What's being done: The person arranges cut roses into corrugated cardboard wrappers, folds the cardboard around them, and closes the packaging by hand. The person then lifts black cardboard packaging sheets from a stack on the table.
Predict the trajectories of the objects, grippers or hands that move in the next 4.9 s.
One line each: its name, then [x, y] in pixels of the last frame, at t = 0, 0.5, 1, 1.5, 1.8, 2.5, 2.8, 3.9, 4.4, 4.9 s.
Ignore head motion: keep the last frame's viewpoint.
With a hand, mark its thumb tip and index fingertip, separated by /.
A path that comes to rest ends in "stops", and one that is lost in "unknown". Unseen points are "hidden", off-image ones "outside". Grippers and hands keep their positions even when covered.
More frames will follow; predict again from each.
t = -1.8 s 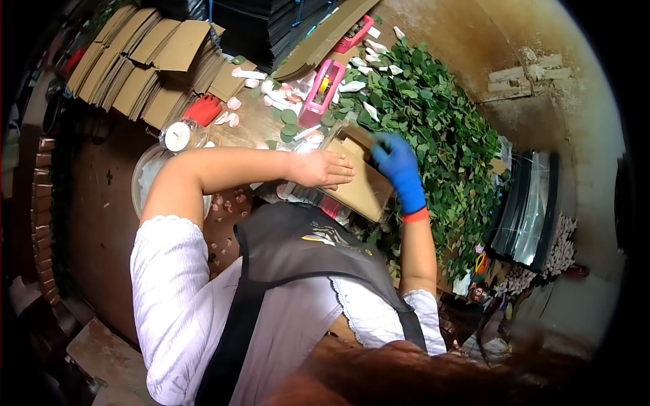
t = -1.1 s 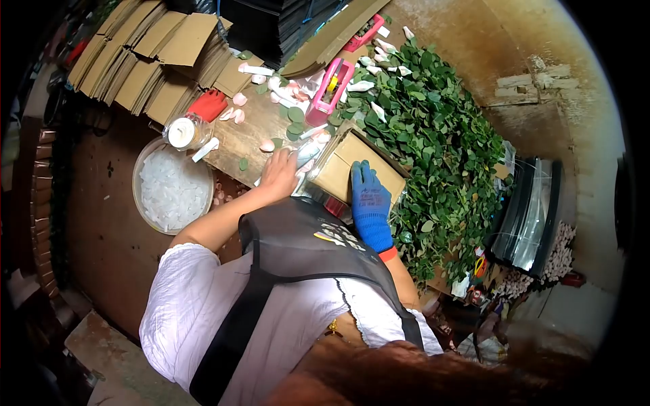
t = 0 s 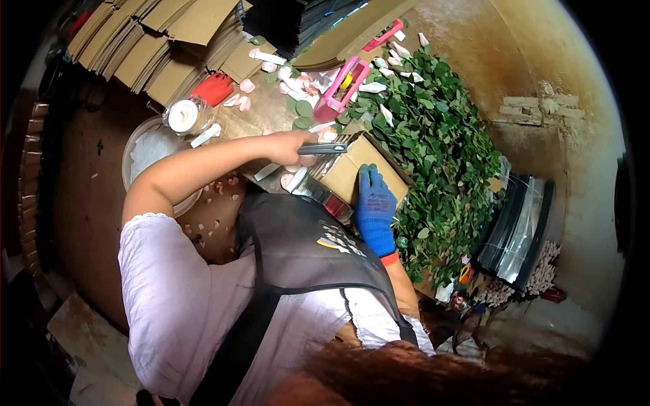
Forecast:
black and silver stapler: [322, 149] hidden hidden hidden hidden [422, 218] [410, 226] [331, 143] [300, 148] [300, 148]
left hand: [308, 168]/[312, 151] [300, 164]/[302, 156] [315, 120]/[319, 114] [340, 118]/[341, 115] [327, 119]/[335, 115] [365, 211]/[403, 179] [360, 206]/[390, 183] [342, 159]/[343, 144] [335, 101]/[326, 98] [319, 114]/[312, 114]
right hand: [366, 192]/[367, 167] [366, 191]/[367, 166] [367, 192]/[367, 167] [366, 191]/[367, 167] [364, 193]/[372, 173] [401, 224]/[418, 212] [395, 239]/[410, 226] [396, 204]/[409, 196] [401, 219]/[407, 207] [391, 223]/[398, 210]

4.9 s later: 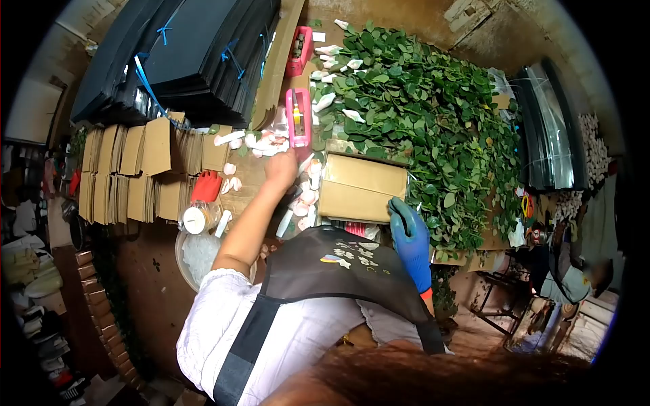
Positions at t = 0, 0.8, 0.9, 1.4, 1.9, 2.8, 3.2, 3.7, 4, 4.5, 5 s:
rose bundle in brown corrugated wrapper: [363, 189] [366, 189] [366, 189] [366, 189] [366, 189] [366, 189] [366, 189] [366, 189] [398, 207] [454, 334] [419, 374]
left hand: [293, 157]/[289, 159] [299, 136]/[291, 141] [299, 130]/[298, 140] [281, 185]/[291, 189] [312, 154]/[313, 155] [419, 162]/[428, 151] [305, 164]/[303, 154] [299, 178]/[302, 176] [363, 189]/[376, 178] [412, 360]/[460, 343] [403, 388]/[434, 385]
right hand: [395, 217]/[396, 201] [370, 212]/[367, 196] [356, 209]/[350, 196] [311, 213]/[310, 215] [326, 227]/[321, 225] [375, 239]/[375, 234] [396, 240]/[385, 229] [317, 219]/[333, 211] [428, 248]/[431, 240] [462, 360]/[468, 346] [409, 384]/[425, 385]

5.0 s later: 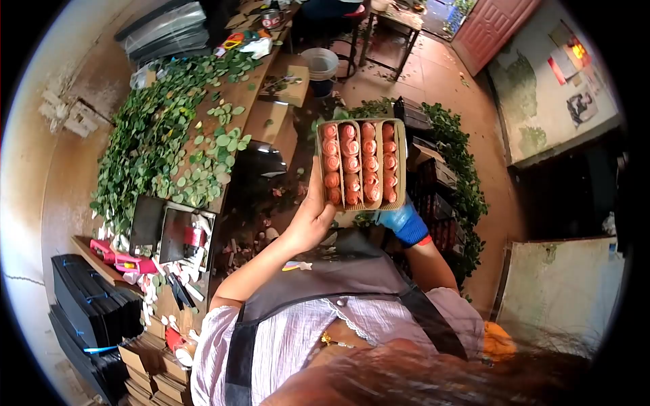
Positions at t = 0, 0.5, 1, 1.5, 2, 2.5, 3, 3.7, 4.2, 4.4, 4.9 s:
rose bundle in brown corrugated wrapper: [362, 164] [379, 173] [373, 173] [366, 175] [353, 178] [355, 181] [346, 188] [423, 290] [429, 272] [427, 270] hidden
left hand: [328, 203]/[321, 154] [351, 176]/[355, 155] [335, 163]/[332, 154] [327, 152]/[327, 123] [326, 151]/[330, 139] [314, 106]/[344, 116] [303, 125]/[340, 140] [340, 193]/[342, 196] [329, 211]/[331, 212] [303, 218]/[304, 218] [234, 254]/[235, 251]
right hand: [359, 184]/[357, 159] [384, 188]/[385, 164] [391, 148]/[357, 137] [371, 184]/[366, 167] [348, 205]/[362, 183] [346, 206]/[363, 183] [376, 197]/[376, 179] [433, 309]/[424, 310] [430, 275]/[433, 281] [425, 274]/[428, 275] [239, 210]/[231, 199]

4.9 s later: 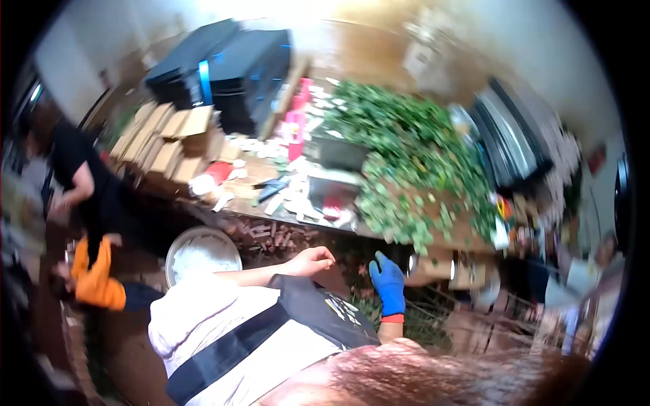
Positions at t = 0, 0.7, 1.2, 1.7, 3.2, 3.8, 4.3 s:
black corrugated sheet: [193, 49] [166, 55] [177, 54] [332, 67] [327, 152] [324, 144] [334, 150]
left hand: [331, 262]/[333, 261] [184, 76]/[175, 62] [222, 49]/[219, 49] [390, 110]/[386, 87] [332, 194]/[337, 169] [327, 177]/[336, 170] [324, 181]/[326, 178]
right hand: [372, 262]/[379, 252] [314, 165]/[317, 163] [315, 176]/[313, 168] [393, 92]/[405, 72] [338, 133]/[337, 123] [332, 143]/[326, 123] [335, 192]/[329, 184]

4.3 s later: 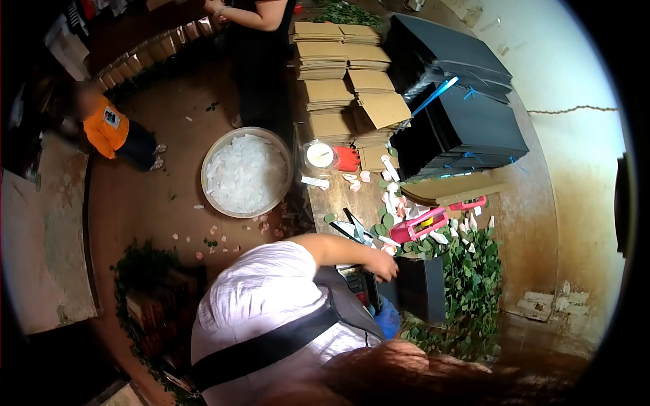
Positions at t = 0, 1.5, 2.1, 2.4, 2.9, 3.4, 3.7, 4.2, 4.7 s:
bunch of small brown cardboard dividers: [384, 110] [401, 114] [379, 192] stops
small brown cardboard divider: hidden hidden hidden [390, 193] [390, 193] [390, 193] [396, 193] [391, 191] [405, 189]
left hand: [381, 280]/[385, 280] [396, 105]/[391, 109] [376, 193]/[366, 172] [341, 249]/[341, 217] [330, 253]/[324, 220] [318, 226]/[319, 222] [392, 211]/[388, 188] [379, 210]/[379, 189] [386, 197]/[396, 190]
right hand: [370, 306]/[376, 295] [368, 306]/[378, 292] [372, 305]/[382, 293] [370, 305]/[380, 292] [369, 305]/[378, 292] [371, 306]/[378, 292] [369, 306]/[377, 292] [369, 306]/[380, 292] [391, 300]/[416, 285]

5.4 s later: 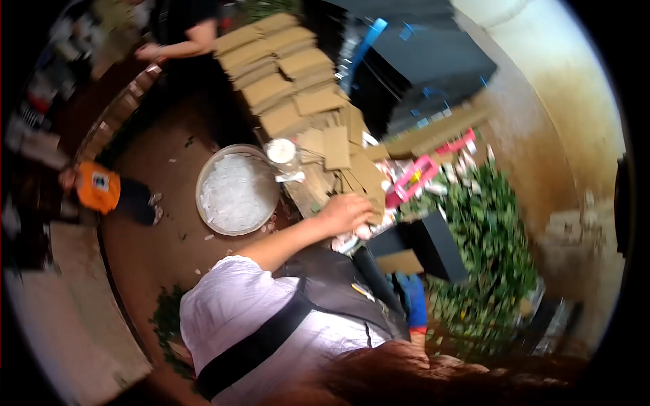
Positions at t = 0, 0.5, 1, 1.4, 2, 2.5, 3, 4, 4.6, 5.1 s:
small brown cardboard divider: [400, 264] [384, 252] [385, 253] [387, 252] [388, 251] stops
long-stemmed leafy rose: hidden hidden hidden hidden [478, 246] [494, 259] [407, 300] stops
long-stemmed leafy rose: hidden hidden hidden hidden hidden hidden hidden hidden [484, 237] [469, 242]
left hand: [369, 217]/[368, 211] [375, 232]/[375, 227] [383, 252]/[389, 252] [373, 259]/[391, 256] [374, 260]/[391, 257] [379, 259]/[391, 258] [379, 265]/[398, 257] [381, 262]/[390, 259] [379, 257]/[394, 258] [375, 259]/[389, 259]
right hand: [399, 273]/[396, 272] [388, 257]/[386, 265] [389, 257]/[390, 265] [373, 285]/[380, 277] [476, 250]/[479, 244] [498, 289]/[505, 278] [413, 324]/[413, 319] [452, 287]/[452, 284] [482, 246]/[482, 243] [474, 272]/[483, 262]

